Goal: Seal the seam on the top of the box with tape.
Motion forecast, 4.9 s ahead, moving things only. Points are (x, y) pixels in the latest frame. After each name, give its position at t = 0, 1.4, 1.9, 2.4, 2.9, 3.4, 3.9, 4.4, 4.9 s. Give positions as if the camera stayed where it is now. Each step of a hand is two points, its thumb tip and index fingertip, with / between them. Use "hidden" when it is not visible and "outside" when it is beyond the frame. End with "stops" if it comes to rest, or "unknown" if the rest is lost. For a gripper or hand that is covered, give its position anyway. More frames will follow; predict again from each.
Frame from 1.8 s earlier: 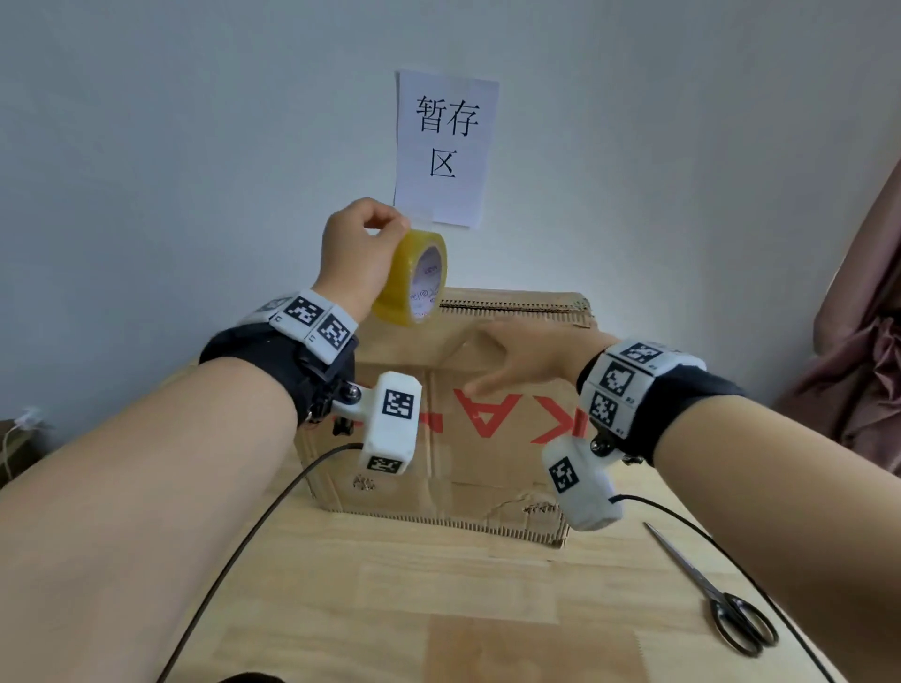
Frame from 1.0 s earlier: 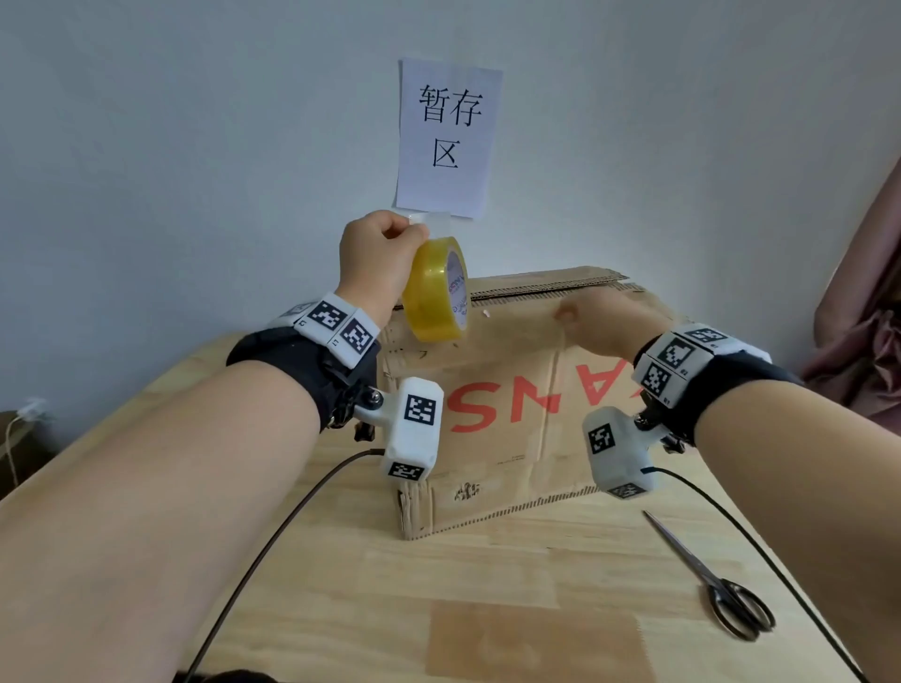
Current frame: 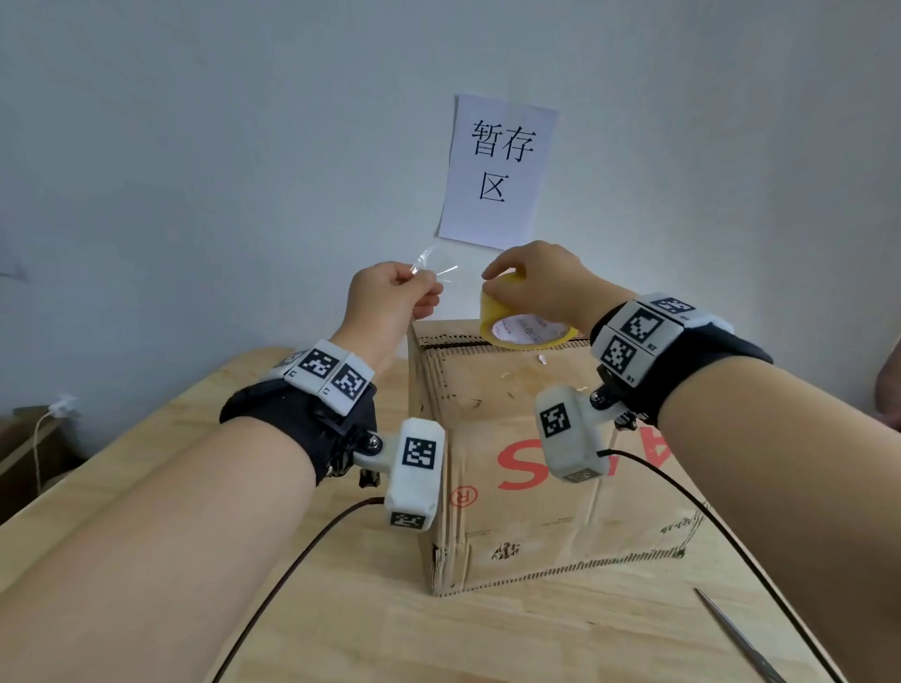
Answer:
yellowish roll of packing tape: (527, 315) (472, 311) (456, 313) (455, 310) (472, 315) (464, 317) (465, 315) (477, 316) (482, 317)
left hand: (428, 275)/(433, 279) (397, 340)/(400, 344) (403, 355)/(402, 363) (397, 362)/(400, 363) (398, 373)/(391, 386) (397, 379)/(394, 391) (395, 395)/(389, 406) (437, 367)/(438, 395) unknown
right hand: (490, 278)/(485, 280) (443, 299)/(494, 257) (424, 328)/(472, 270) (429, 332)/(467, 270) (441, 343)/(489, 273) (436, 348)/(473, 276) (441, 352)/(474, 278) (452, 350)/(492, 277) (455, 337)/(498, 276)

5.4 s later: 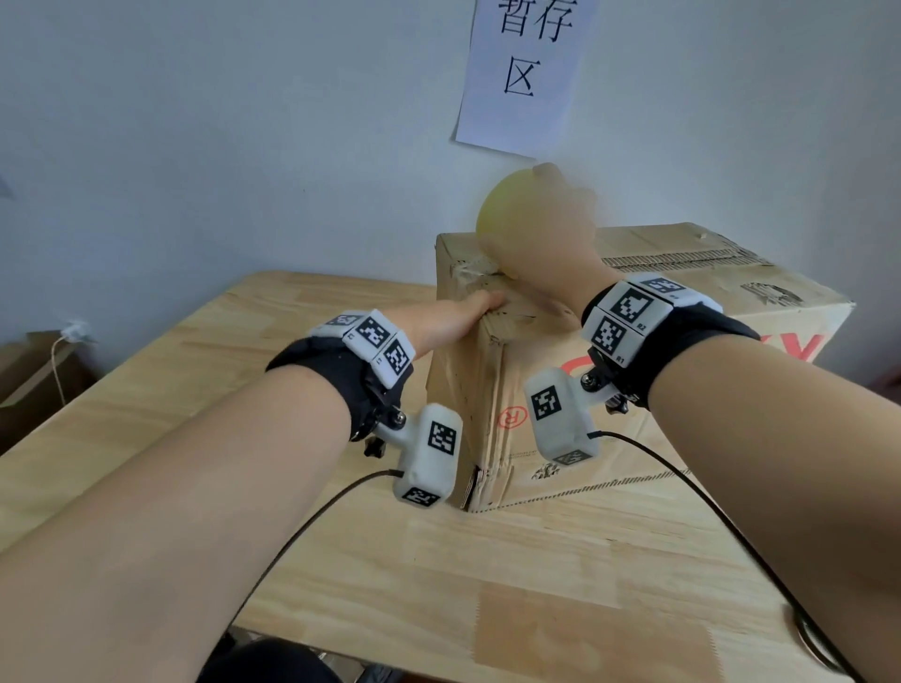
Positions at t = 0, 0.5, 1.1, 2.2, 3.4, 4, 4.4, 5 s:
yellowish roll of packing tape: (517, 223) (525, 224) (526, 224) (490, 220) (543, 228) (514, 222) (507, 199) (558, 226)
cardboard box with red letters: (610, 356) (610, 356) (614, 355) (609, 372) (625, 374) (598, 370) (605, 367) (605, 367)
left hand: (506, 284)/(494, 296) (498, 287)/(487, 305) (495, 283)/(487, 303) (458, 277)/(454, 276) (467, 285)/(447, 266) (467, 279)/(442, 253) (468, 279)/(446, 252) (491, 287)/(446, 291)
right hand: (484, 234)/(533, 172) (493, 214)/(548, 174) (498, 206)/(550, 173) (456, 192)/(514, 184) (523, 193)/(568, 177) (491, 183)/(543, 176) (465, 185)/(520, 150) (535, 192)/(585, 175)

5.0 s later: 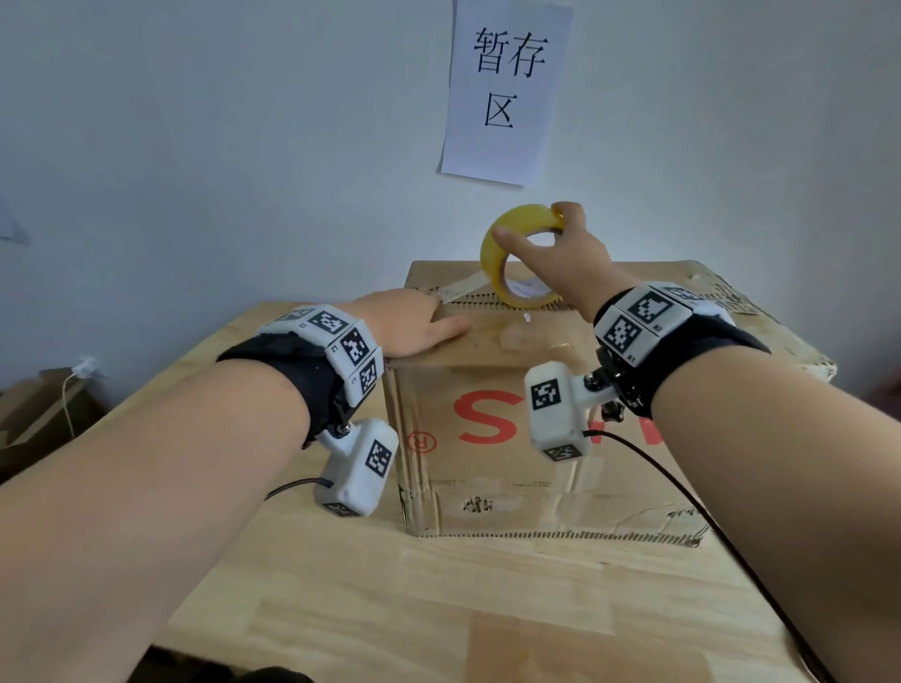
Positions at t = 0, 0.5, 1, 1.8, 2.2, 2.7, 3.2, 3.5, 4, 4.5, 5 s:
yellowish roll of packing tape: (528, 256) (527, 261) (521, 260) (574, 261) (569, 261) (564, 260) (563, 256) (564, 256) (528, 260) (533, 258) (573, 268)
cardboard box with red letters: (577, 394) (577, 394) (577, 394) (577, 394) (577, 394) (577, 394) (577, 394) (577, 394) (541, 400) stops
left hand: (465, 318)/(426, 322) (496, 319)/(462, 299) (488, 309)/(463, 304) (488, 315)/(469, 299) (505, 312)/(483, 296) (477, 304)/(470, 292) (494, 313)/(453, 287) (503, 313)/(488, 290) (476, 315)/(454, 299) (484, 317)/(460, 294) (516, 319)/(489, 293)
right hand: (501, 227)/(552, 207) (505, 224)/(552, 212) (492, 229)/(544, 210) (532, 235)/(582, 212) (533, 237)/(595, 219) (527, 235)/(586, 218) (555, 253)/(594, 225) (582, 263)/(600, 293) (560, 275)/(562, 194) (489, 233)/(541, 206) (539, 230)/(573, 207)

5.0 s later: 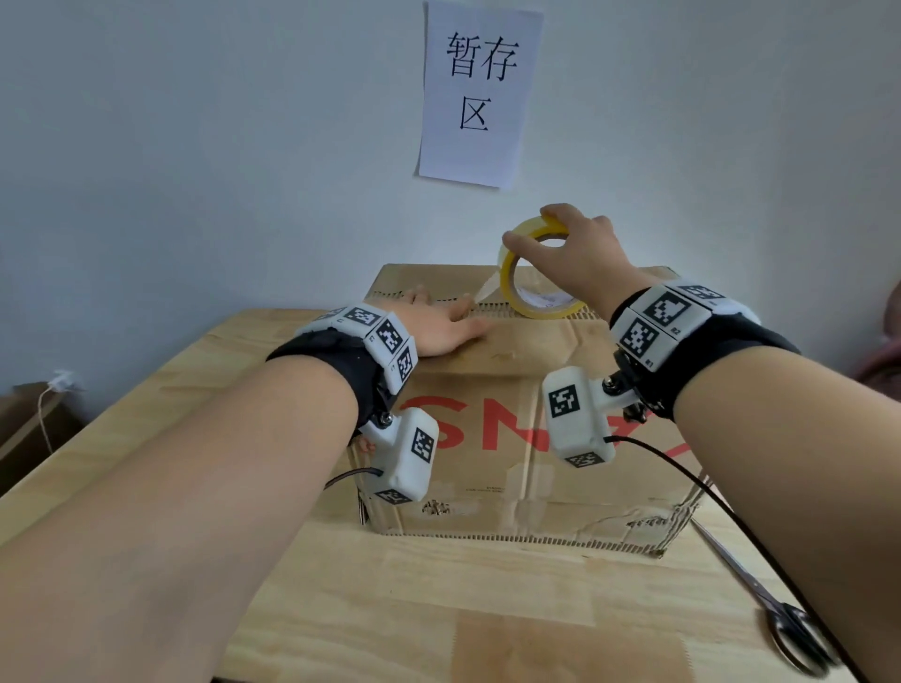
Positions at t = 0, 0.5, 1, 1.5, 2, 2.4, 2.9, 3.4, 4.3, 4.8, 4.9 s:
yellowish roll of packing tape: (543, 269) (539, 268) (542, 271) (541, 269) (541, 268) (545, 253) (582, 267) (582, 268) (575, 267) stops
left hand: (489, 320)/(464, 296) (409, 300)/(397, 292) (470, 300)/(459, 312) (411, 297)/(386, 317) (479, 314)/(469, 301) (479, 317)/(466, 295) (487, 315)/(476, 302) (458, 305)/(455, 303) (490, 308)/(474, 325) (536, 321)/(510, 308) (533, 320)/(508, 305)
right hand: (509, 234)/(542, 210) (506, 238)/(539, 216) (507, 240)/(539, 220) (506, 237)/(539, 216) (508, 225)/(549, 214) (508, 220)/(574, 214) (546, 236)/(597, 217) (556, 236)/(596, 220) (539, 244)/(585, 223) (540, 242)/(587, 221) (539, 233)/(587, 216)

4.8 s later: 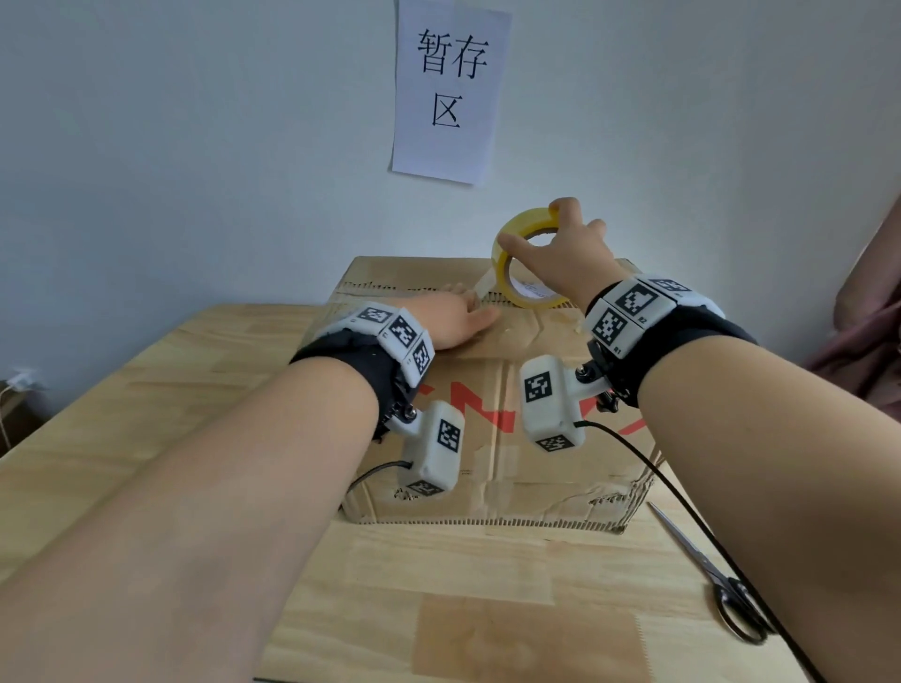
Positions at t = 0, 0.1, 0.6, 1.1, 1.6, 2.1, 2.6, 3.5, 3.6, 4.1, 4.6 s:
yellowish roll of packing tape: (535, 259) (533, 257) (530, 239) (573, 259) (567, 258) (523, 260) (518, 266) (511, 264) (506, 265) (521, 255) (571, 278)
cardboard box with red letters: (489, 386) (489, 386) (489, 386) (489, 386) (489, 386) (454, 390) stops
left hand: (495, 310)/(473, 299) (493, 309)/(471, 296) (480, 309)/(473, 293) (486, 311)/(472, 302) (511, 311)/(504, 296) (449, 308)/(430, 287) (451, 311)/(446, 291) (460, 315)/(444, 295) (465, 315)/(448, 292) (462, 314)/(447, 288) (474, 318)/(460, 293)
right hand: (498, 234)/(545, 215) (497, 225)/(545, 210) (491, 215)/(550, 202) (532, 231)/(589, 212) (593, 259)/(592, 262) (545, 275)/(566, 300) (547, 277)/(545, 220) (509, 258)/(523, 186) (477, 240)/(501, 204) (483, 210)/(526, 207) (522, 246)/(565, 234)

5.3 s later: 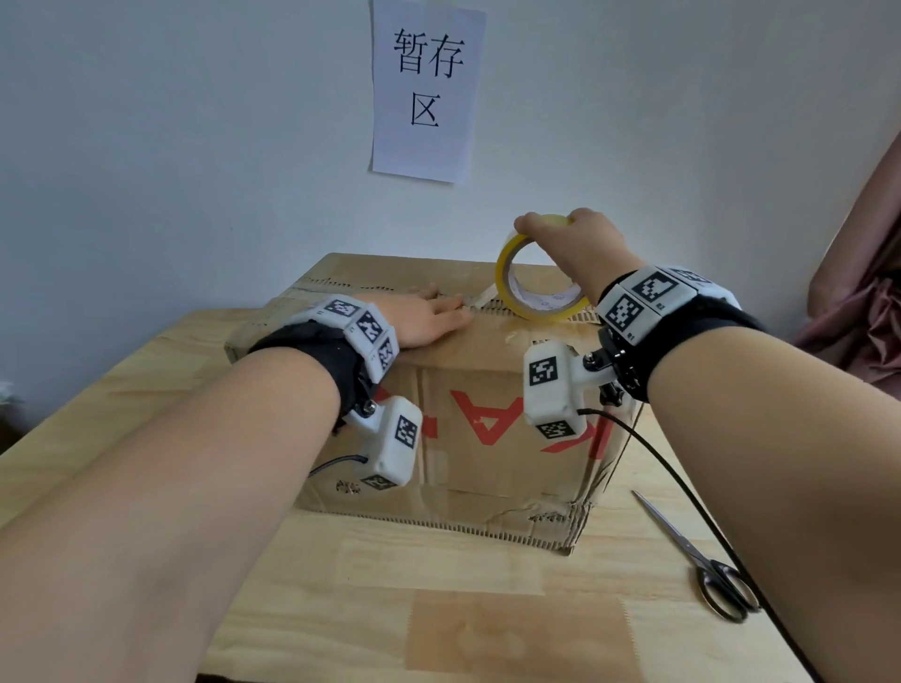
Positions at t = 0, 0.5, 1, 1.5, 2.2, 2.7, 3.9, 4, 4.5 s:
yellowish roll of packing tape: (543, 270) (542, 270) (548, 271) (538, 265) (591, 270) (581, 270) (617, 259) (622, 270) (602, 270)
left hand: (467, 315)/(460, 299) (469, 310)/(454, 303) (460, 307)/(445, 299) (488, 316)/(473, 295) (509, 319)/(492, 305) (469, 302)/(461, 307) (517, 317)/(509, 297) (519, 317)/(511, 299) (564, 318)/(541, 308)
right hand: (522, 216)/(550, 240) (514, 218)/(547, 240) (525, 213)/(556, 240) (507, 218)/(558, 236) (566, 222)/(603, 208) (547, 232)/(585, 212) (568, 237)/(623, 207) (570, 241)/(631, 211) (567, 228)/(599, 214)

